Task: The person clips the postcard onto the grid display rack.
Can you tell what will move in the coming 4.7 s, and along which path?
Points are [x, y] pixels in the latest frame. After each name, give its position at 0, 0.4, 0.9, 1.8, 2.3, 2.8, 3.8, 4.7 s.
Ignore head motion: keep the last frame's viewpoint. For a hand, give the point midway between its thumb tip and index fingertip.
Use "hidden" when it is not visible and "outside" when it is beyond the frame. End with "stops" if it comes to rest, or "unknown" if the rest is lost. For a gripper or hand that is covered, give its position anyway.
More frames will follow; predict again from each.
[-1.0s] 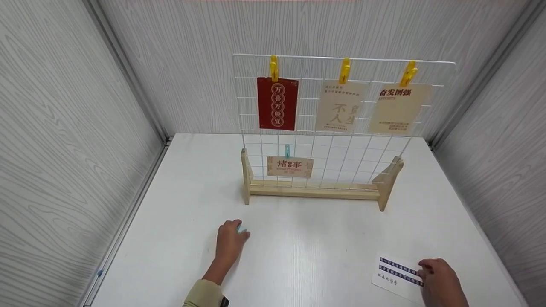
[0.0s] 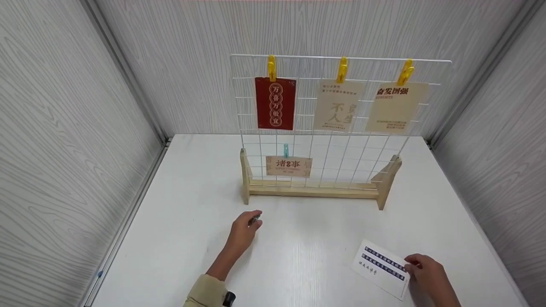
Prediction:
white postcard with blue stripes: [381, 269] [370, 261] [359, 244] [351, 215] [351, 198] [353, 180] [357, 172] hidden
small light blue clip: [254, 219] [267, 213] [284, 214] [312, 195] [329, 181] hidden hidden hidden
left hand: [258, 212] [270, 207] [285, 203] [314, 182] [331, 170] [343, 159] [352, 150] unknown
right hand: [403, 259] [392, 252] [382, 236] [369, 205] [369, 184] [368, 168] [367, 158] unknown

